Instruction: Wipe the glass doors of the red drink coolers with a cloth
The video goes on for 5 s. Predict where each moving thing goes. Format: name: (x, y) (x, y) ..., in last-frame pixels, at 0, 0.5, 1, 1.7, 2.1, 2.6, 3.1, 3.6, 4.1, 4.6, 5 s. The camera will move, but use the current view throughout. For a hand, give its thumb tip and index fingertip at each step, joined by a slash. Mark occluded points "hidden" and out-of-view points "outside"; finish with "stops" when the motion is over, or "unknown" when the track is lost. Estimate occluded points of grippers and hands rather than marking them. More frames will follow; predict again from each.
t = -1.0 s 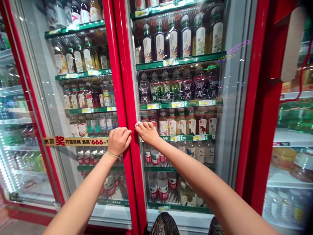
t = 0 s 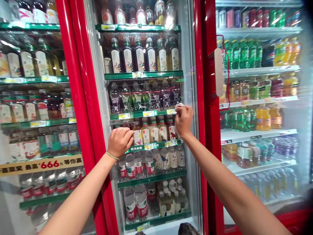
small white cloth: (179, 106) (116, 128) (111, 145) (125, 133) (145, 131) (154, 134) (161, 136) (172, 138) (189, 134) (197, 127) (190, 134)
left hand: (131, 135)/(134, 133) (99, 147)/(102, 144) (100, 153)/(103, 148) (105, 151)/(110, 147) (127, 149)/(129, 141) (139, 148)/(137, 137) (144, 148)/(138, 138) stops
right hand: (178, 111)/(175, 110) (116, 137)/(111, 133) (112, 149)/(107, 147) (127, 142)/(120, 139) (144, 142)/(138, 136) (157, 146)/(148, 139) (163, 146)/(155, 139) (168, 149)/(164, 139) (179, 145)/(178, 135) (185, 138)/(187, 128) (182, 144)/(181, 134)

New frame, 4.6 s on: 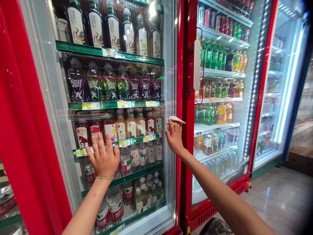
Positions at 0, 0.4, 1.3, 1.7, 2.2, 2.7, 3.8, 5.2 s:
small white cloth: (175, 120) (169, 127) (136, 138) (120, 138) (132, 140) (146, 137) (156, 121) (174, 126)
left hand: (118, 146)/(108, 135) (117, 146)/(109, 134) (115, 148)/(111, 137) (113, 149)/(110, 137) (113, 150)/(110, 138) (114, 150)/(111, 138) (118, 152)/(122, 140) (119, 152)/(122, 141)
right hand: (164, 132)/(166, 121) (161, 138)/(160, 127) (136, 144)/(128, 139) (125, 141)/(117, 135) (136, 142)/(130, 136) (147, 141)/(143, 135) (156, 133)/(152, 124) (170, 139)/(167, 128)

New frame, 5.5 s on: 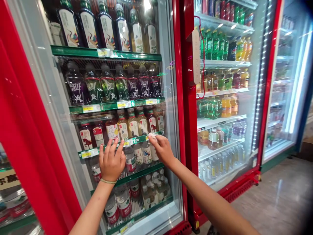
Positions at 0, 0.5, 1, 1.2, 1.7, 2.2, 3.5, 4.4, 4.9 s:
small white cloth: (152, 136) (146, 135) (150, 131) (148, 137) (131, 141) (121, 148) (126, 150) (127, 152) (120, 151)
left hand: (122, 152)/(124, 141) (121, 152)/(124, 141) (121, 152)/(124, 142) (119, 153)/(122, 143) (96, 161)/(94, 149) (95, 167)/(92, 154) (102, 173)/(102, 158) (103, 173)/(103, 159) (94, 172)/(96, 158)
right hand: (158, 144)/(151, 136) (149, 143)/(145, 138) (152, 141)/(146, 134) (151, 147)/(144, 139) (130, 148)/(127, 141) (126, 152)/(121, 145) (130, 158)/(123, 151) (129, 159)/(123, 152) (123, 156)/(116, 149)

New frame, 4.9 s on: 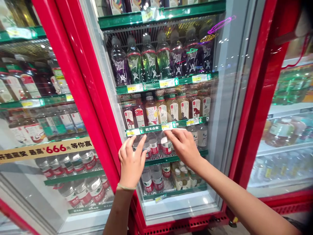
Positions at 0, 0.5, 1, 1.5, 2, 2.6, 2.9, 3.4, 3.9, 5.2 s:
small white cloth: (168, 133) (150, 131) (140, 132) (131, 142) (132, 153) (154, 156) (160, 139) (168, 136) hidden (141, 130)
left hand: (143, 149)/(145, 137) (133, 148)/(130, 134) (116, 152)/(114, 138) (114, 154)/(113, 141) (114, 159)/(117, 147) (129, 159)/(132, 147) (132, 159)/(136, 147) (135, 159)/(139, 148) (137, 156)/(140, 145) (121, 159)/(124, 148)
right hand: (171, 138)/(163, 131) (153, 139)/(146, 131) (136, 140)/(123, 135) (136, 153)/(121, 148) (139, 162)/(126, 158) (156, 162)/(145, 159) (167, 139)/(158, 133) (170, 148)/(165, 140) unknown

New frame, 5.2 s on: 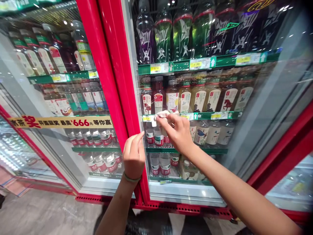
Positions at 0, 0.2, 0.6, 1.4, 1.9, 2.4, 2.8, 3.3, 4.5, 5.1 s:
small white cloth: (162, 116) (160, 146) (172, 140) (200, 125) (207, 122) (206, 126) (203, 121) (202, 127) (203, 122) (202, 128)
left hand: (139, 142)/(144, 132) (140, 142)/(145, 133) (150, 141)/(154, 131) (171, 144)/(176, 136) (181, 142)/(183, 131) (179, 143)/(180, 131) (179, 144)/(180, 131) (176, 145)/(179, 132) stops
right hand: (165, 130)/(157, 124) (166, 147)/(156, 145) unknown

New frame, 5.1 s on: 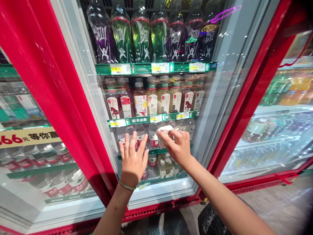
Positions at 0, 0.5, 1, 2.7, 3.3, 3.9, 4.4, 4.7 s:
small white cloth: (165, 130) (166, 124) (165, 130) hidden (202, 148) (194, 150) (214, 129) (208, 145)
left hand: (145, 149)/(147, 136) (145, 150)/(146, 136) (146, 149)/(146, 136) (164, 144)/(158, 131) (163, 157)/(162, 145) (150, 165)/(151, 154) (163, 161)/(166, 153) (167, 162)/(171, 154)

